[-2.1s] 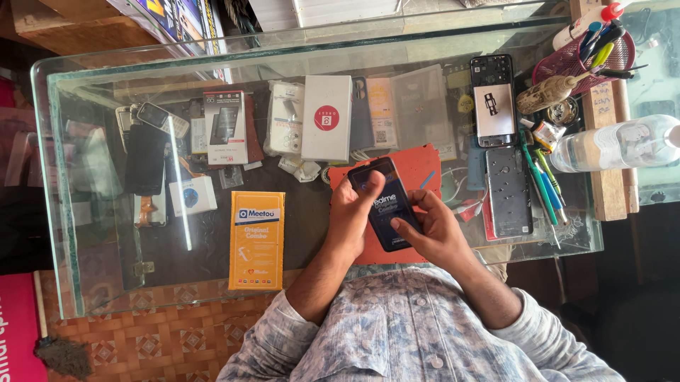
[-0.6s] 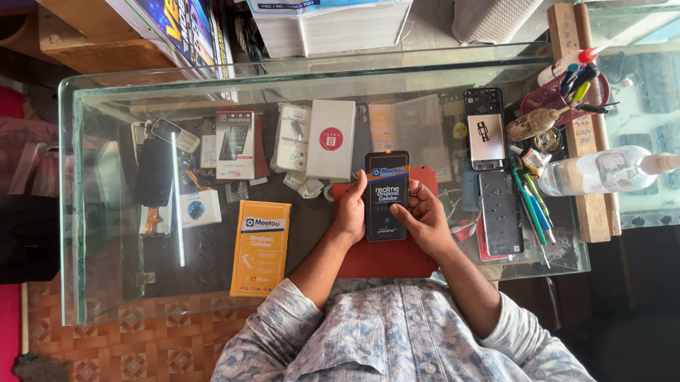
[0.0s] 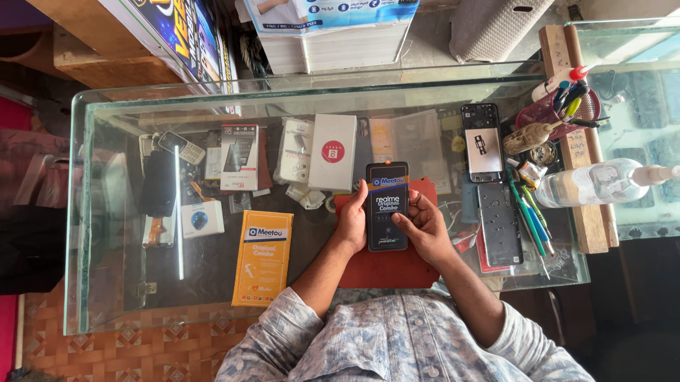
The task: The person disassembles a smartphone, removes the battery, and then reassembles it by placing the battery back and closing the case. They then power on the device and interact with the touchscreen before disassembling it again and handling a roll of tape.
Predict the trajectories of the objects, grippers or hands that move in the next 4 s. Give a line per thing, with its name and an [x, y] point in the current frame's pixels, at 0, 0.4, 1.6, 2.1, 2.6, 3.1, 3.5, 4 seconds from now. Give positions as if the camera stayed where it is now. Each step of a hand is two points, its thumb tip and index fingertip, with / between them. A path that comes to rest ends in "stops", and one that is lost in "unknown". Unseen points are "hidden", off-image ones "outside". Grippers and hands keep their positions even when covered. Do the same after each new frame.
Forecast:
black smartphone with printed Meetou screen film: [387, 206] [387, 207] [386, 206] [384, 207] [387, 207] [389, 208] [399, 218] [397, 218]
left hand: [359, 179]/[399, 185] [358, 180]/[397, 185] [355, 176]/[400, 181] [355, 178]/[396, 181] [359, 182]/[396, 186] [390, 205]/[400, 192] [400, 215]/[410, 205] [401, 215]/[411, 207]
right hand: [396, 215]/[397, 196] [398, 215]/[397, 198] [399, 212]/[398, 202] [397, 213]/[395, 202] [398, 217]/[400, 202] [411, 209]/[419, 197] [409, 191]/[408, 173] [422, 186]/[407, 186]

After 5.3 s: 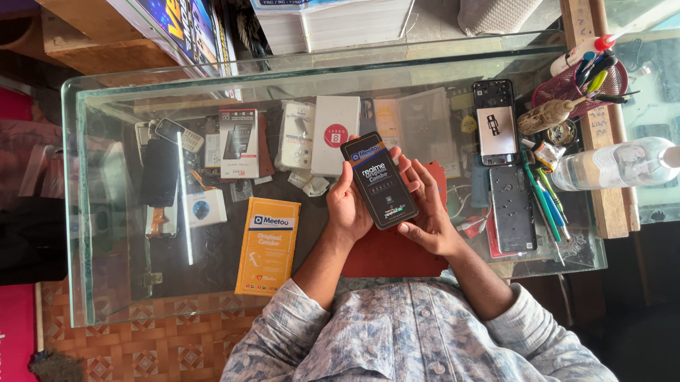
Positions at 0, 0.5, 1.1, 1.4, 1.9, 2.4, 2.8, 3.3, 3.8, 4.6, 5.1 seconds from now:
left hand: [340, 159]/[379, 142] [353, 162]/[378, 143] [354, 162]/[378, 142] [351, 160]/[381, 142] [373, 171]/[353, 131] [376, 172]/[367, 135] [370, 175]/[362, 138] [370, 172]/[375, 153] [368, 173]/[377, 149] [336, 160]/[390, 154] [339, 160]/[392, 155]
right hand: [399, 223]/[418, 160] [401, 217]/[419, 161] [407, 211]/[417, 159] [413, 209]/[418, 159] [403, 207]/[392, 200] [400, 210]/[397, 213] [399, 213]/[400, 216] [400, 215]/[401, 220] [401, 214]/[405, 219] [404, 208]/[391, 206] [405, 204]/[391, 207]

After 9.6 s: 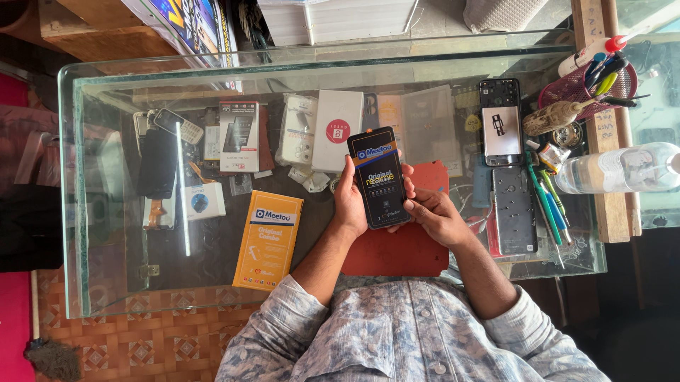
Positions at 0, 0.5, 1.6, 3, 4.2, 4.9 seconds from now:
right hand: [409, 201]/[393, 203] [408, 201]/[394, 206] [396, 227]/[389, 205] [397, 221]/[391, 204] [396, 192]/[390, 202] [405, 199]/[392, 199]

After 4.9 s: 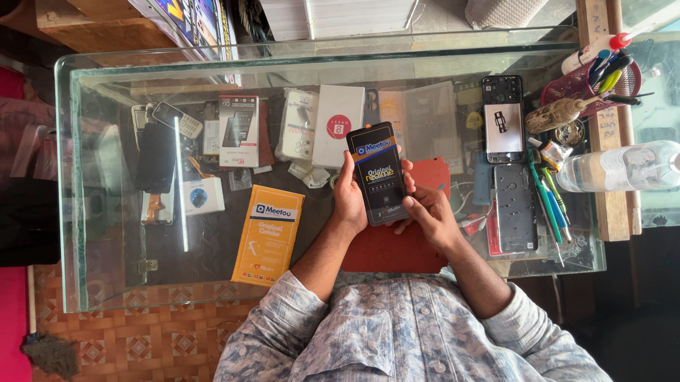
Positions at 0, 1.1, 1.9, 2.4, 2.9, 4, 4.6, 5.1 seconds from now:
right hand: [406, 197]/[393, 197] [377, 221]/[389, 193] [390, 214]/[388, 198] [407, 198]/[392, 200] [408, 206]/[392, 199] [410, 194]/[391, 199] [404, 204]/[389, 201] [410, 209]/[392, 197]

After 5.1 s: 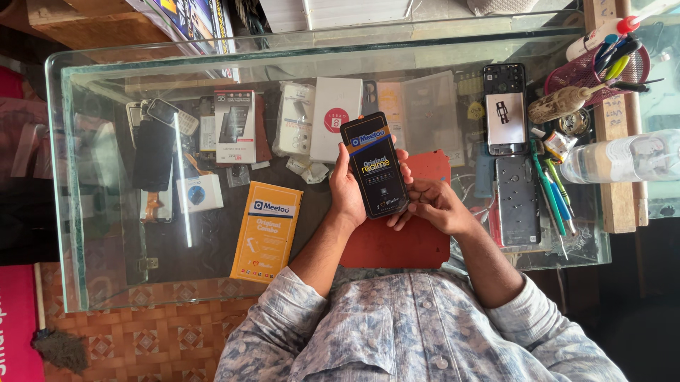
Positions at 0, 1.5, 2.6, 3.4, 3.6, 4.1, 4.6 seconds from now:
black smartphone with printed Meetou screen film: [375, 164] [379, 164] [388, 173] [391, 174] [391, 174] [393, 175] [382, 167]
left hand: [336, 141]/[391, 137] [341, 142]/[394, 135] [356, 147]/[408, 149] [351, 149]/[409, 147] [359, 150]/[413, 155] [360, 150]/[405, 150] [343, 148]/[391, 139]
right hand: [411, 203]/[392, 191] [407, 182]/[395, 190] [432, 160]/[411, 174] [434, 189]/[429, 176] [421, 195]/[421, 163] [421, 191]/[414, 170] [404, 216]/[394, 188]

